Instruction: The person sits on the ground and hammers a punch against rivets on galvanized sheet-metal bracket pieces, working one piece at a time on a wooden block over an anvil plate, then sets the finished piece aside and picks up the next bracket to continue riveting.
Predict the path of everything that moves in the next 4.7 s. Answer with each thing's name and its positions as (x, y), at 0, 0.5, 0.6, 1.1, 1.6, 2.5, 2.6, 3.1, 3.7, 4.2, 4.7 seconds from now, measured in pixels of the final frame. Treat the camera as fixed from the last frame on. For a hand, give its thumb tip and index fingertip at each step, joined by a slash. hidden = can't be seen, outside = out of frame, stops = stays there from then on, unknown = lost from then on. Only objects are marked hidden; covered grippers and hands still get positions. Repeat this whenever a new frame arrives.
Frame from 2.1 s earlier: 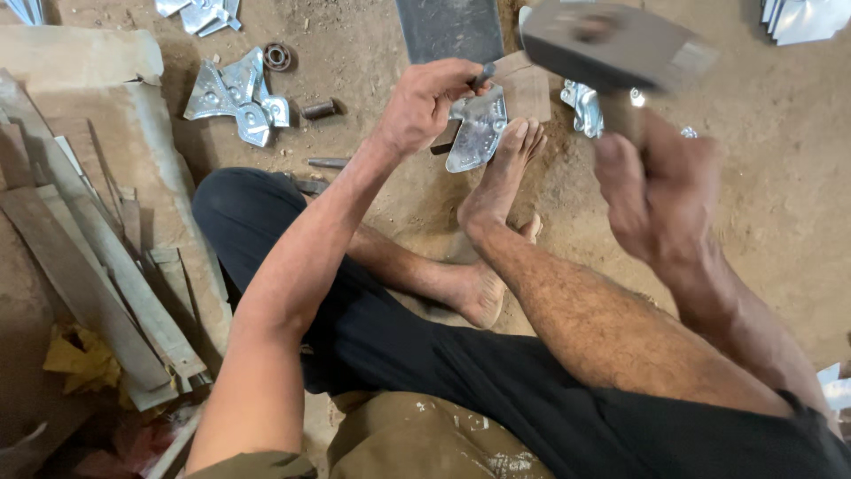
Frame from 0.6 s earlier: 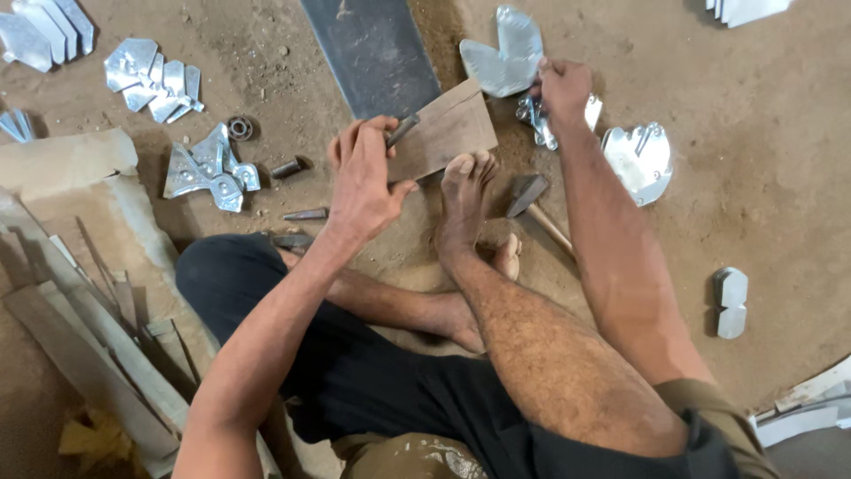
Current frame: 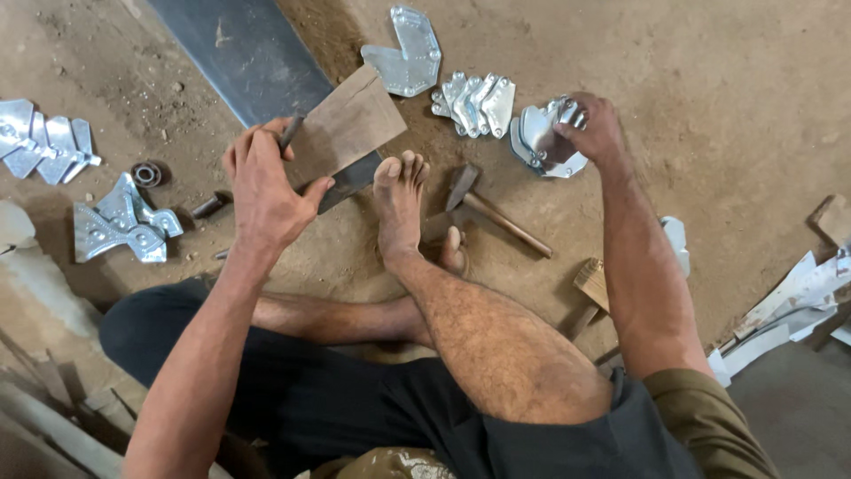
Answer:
wooden-handled steel hammer: (492, 212) (492, 212) (492, 212) (492, 212) (492, 212) (492, 212) (492, 212) (492, 212) (485, 200) (494, 194) (431, 107)
dark steel punch: (289, 133) (292, 129) (292, 129) (282, 126) (354, 162) (291, 130) (284, 127) (291, 106) (309, 103) (293, 61) (342, 92)
flat wooden block: (342, 128) (344, 129) (344, 127) (325, 125) (312, 124) (337, 117) (336, 116) (339, 123) stops
V-shaped galvanized bracket: (548, 133) (546, 132) (548, 131) (432, 133) (338, 153) (328, 156) (324, 159) (330, 158) (336, 156) (313, 164) (313, 164)
left hand: (329, 183)/(288, 150) (329, 183)/(290, 147) (328, 184)/(291, 141) (343, 177)/(304, 121) (362, 197)/(333, 158) (357, 198)/(310, 157) (347, 162)/(284, 126) (348, 165)/(291, 120) (350, 164)/(297, 118) (319, 91)/(320, 63) (334, 111)/(336, 87)
right hand: (550, 123)/(565, 88) (543, 124)/(559, 81) (548, 114)/(563, 88) (463, 96)/(473, 86) (337, 109)/(347, 99) (367, 149)/(374, 71) (368, 143)/(376, 74) (385, 135)/(394, 79) (504, 227)/(513, 208) (512, 218)/(520, 205) (478, 138)/(490, 148)

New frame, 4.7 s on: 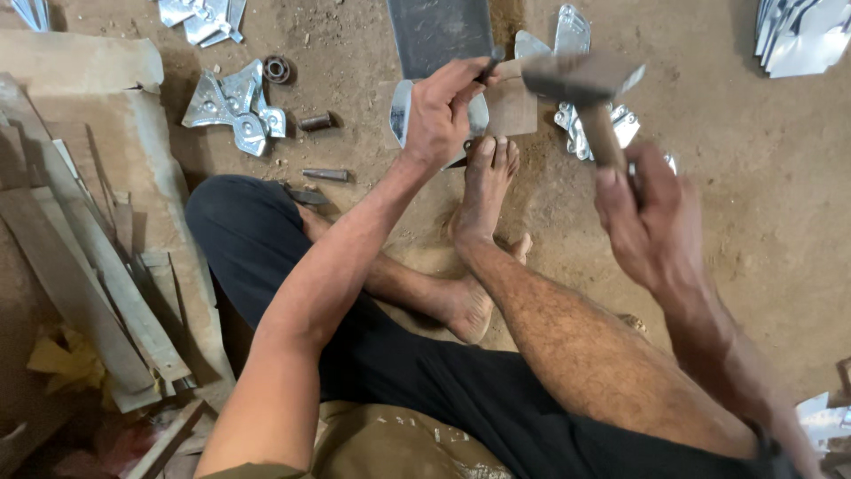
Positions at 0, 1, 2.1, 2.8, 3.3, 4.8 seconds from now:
wooden-handled steel hammer: (596, 117) (591, 67) (597, 64) (583, 79) (667, 89) (610, 180)
dark steel punch: (488, 68) (494, 69) (500, 76) (502, 71) (494, 68) (436, 55)
flat wooden block: (505, 106) (505, 106) (505, 106) (505, 106) (505, 106) (495, 92)
left hand: (471, 82)/(486, 60) (473, 84)/(492, 66) (477, 90)/(498, 71) (475, 91)/(498, 71) (476, 85)/(493, 77) (454, 126)/(421, 88)
right hand: (607, 163)/(607, 177) (602, 122)/(604, 143) (597, 123)/(611, 153) (592, 142)/(600, 168) (646, 129)/(616, 174) (601, 223)/(589, 252)

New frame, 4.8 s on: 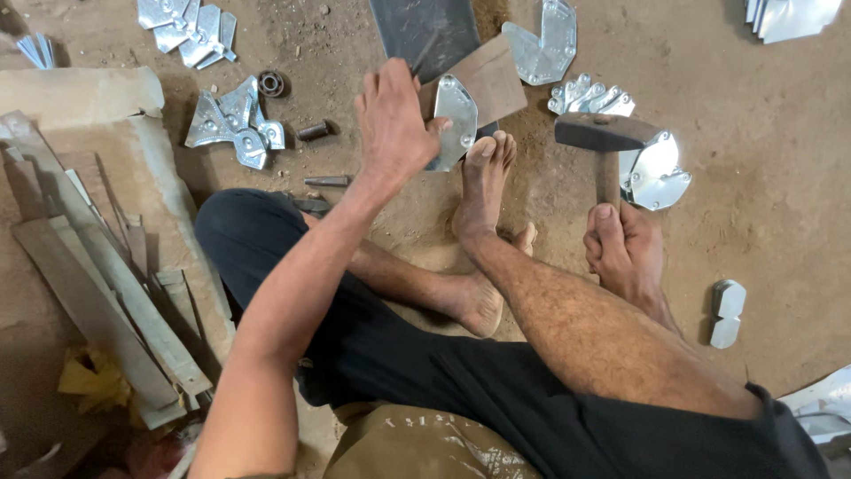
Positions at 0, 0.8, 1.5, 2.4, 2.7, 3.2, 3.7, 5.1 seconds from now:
wooden-handled steel hammer: (608, 160) (572, 161) (560, 120) (607, 123) (563, 129) (564, 129) (614, 129) (550, 193)
dark steel punch: (424, 55) (490, 93) (488, 103) (496, 110) (492, 115) (490, 120) (492, 98) (446, 18)
V-shaped galvanized bracket: (448, 125) (436, 139) stops
left hand: (448, 123)/(413, 88) (476, 107)/(490, 96) (458, 112)/(487, 96) (461, 120)/(494, 105) (462, 118)/(491, 104) (463, 120)/(493, 108) (464, 110)/(490, 99) (459, 44)/(448, 12)
right hand: (603, 204)/(594, 235) (581, 205)/(582, 229) (572, 178)/(588, 198) (597, 168)/(593, 193) (580, 184)/(583, 205) (578, 180)/(585, 206) (611, 186)/(595, 203) (561, 211)/(577, 199)

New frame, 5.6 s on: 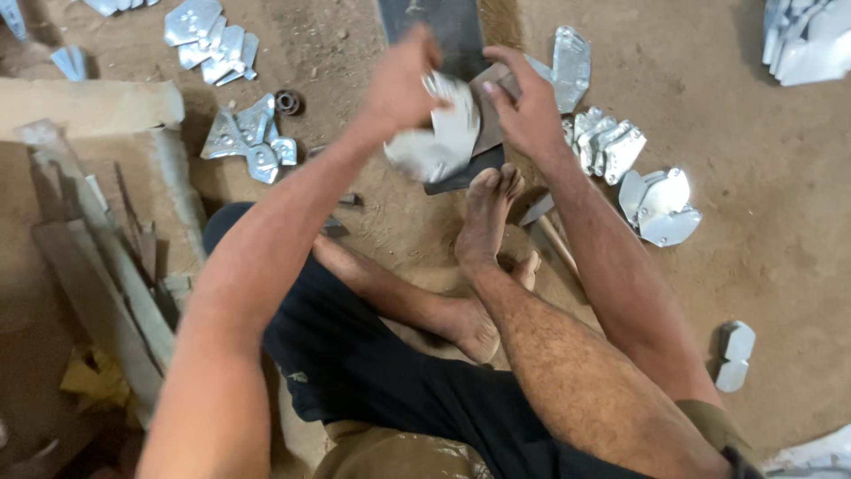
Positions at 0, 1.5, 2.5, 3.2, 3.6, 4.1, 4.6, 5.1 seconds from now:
wooden-handled steel hammer: (551, 232) (553, 222) (548, 94) (573, 111) (604, 106) (607, 112) (608, 120) (564, 152)
dark steel punch: hidden (448, 48) (488, 96) (495, 103) (496, 103) (500, 106) (503, 110) (488, 97)
flat wooden block: (491, 104) (494, 143) stops
V-shaped galvanized bracket: (437, 136) (412, 152) stops
left hand: (461, 101)/(437, 50) (447, 79)/(462, 63) (474, 109)/(486, 92) (474, 113)/(494, 96) (475, 117)/(491, 99) (475, 118)/(493, 100) (476, 125)/(497, 109) (469, 113)/(490, 104)
right hand: (486, 86)/(487, 49) (546, 234)/(568, 218) (570, 131)/(583, 168) (586, 150)/(600, 196) (592, 150)/(605, 193) (587, 157)/(602, 195) (588, 156)/(593, 190) (581, 191)/(579, 225)

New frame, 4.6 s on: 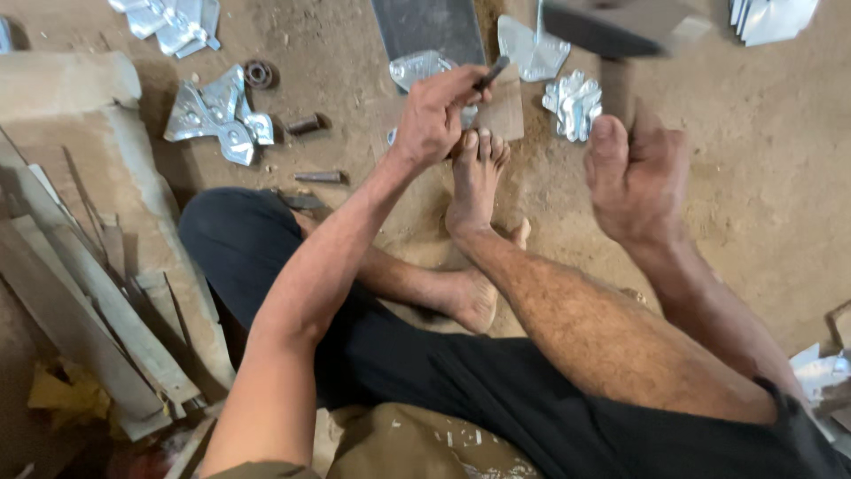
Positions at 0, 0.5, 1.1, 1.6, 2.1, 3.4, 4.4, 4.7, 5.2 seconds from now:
wooden-handled steel hammer: (617, 73) (567, 111) (671, 63) (656, 65) (540, 189) (550, 186) (619, 73) (592, 73) (596, 85)
dark steel punch: (491, 75) (474, 62) (482, 70) (479, 67) (430, 17) (473, 63) (481, 69) (484, 71) (488, 75)
left hand: (463, 92)/(484, 74) (455, 80)/(477, 69) (463, 85)/(482, 77) (459, 84)/(479, 72) (452, 36)/(438, 13) (461, 82)/(475, 66) (455, 87)/(479, 67) (458, 85)/(478, 75) (461, 90)/(480, 83)
right hand: (586, 116)/(588, 151) (576, 153)/(573, 188) (654, 131)/(616, 170) (585, 136)/(580, 146) (543, 205)/(558, 194) (552, 211)/(563, 207) (604, 111)/(599, 130) (585, 114)/(582, 147) (602, 114)/(599, 155)

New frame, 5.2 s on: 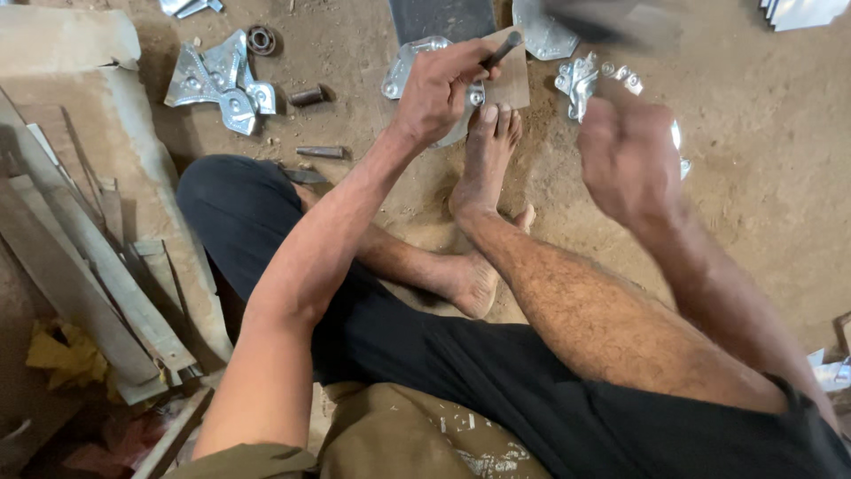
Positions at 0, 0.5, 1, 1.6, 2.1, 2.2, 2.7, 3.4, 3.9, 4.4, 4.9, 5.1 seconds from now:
wooden-handled steel hammer: (612, 64) (608, 69) (616, 68) (686, 68) (570, 77) (604, 90) (545, 192) (545, 192) (559, 176) (658, 56) (618, 37) (601, 27)
dark steel punch: (500, 52) (502, 55) (482, 47) (498, 54) (492, 55) (491, 45) (450, 22) outside (464, 18) (479, 32) (484, 32) (484, 38)
V-shaped galvanized bracket: (441, 89) (441, 89) (441, 89) (441, 89) (441, 89) (441, 89) (447, 97) (430, 73) stops
left hand: (471, 67)/(491, 61) (473, 70)/(496, 57) (472, 56)/(489, 49) (473, 70)/(488, 67) (466, 70)/(486, 61) (472, 62)/(488, 52) (453, 95)/(424, 21) (417, 4)/outside (458, 40)/(473, 18) (468, 41)/(487, 26) (463, 49)/(482, 31) (465, 51)/(483, 31)
right hand: (617, 95)/(610, 140) (612, 106)/(610, 147) (612, 115)/(598, 155) (651, 114)/(613, 160) (572, 127)/(574, 158) (594, 139)/(584, 172) (524, 80)/(544, 43) (543, 127)/(564, 115) (570, 191)/(577, 188) (615, 73)/(606, 112) (593, 61)/(594, 89) (593, 71)/(596, 106)

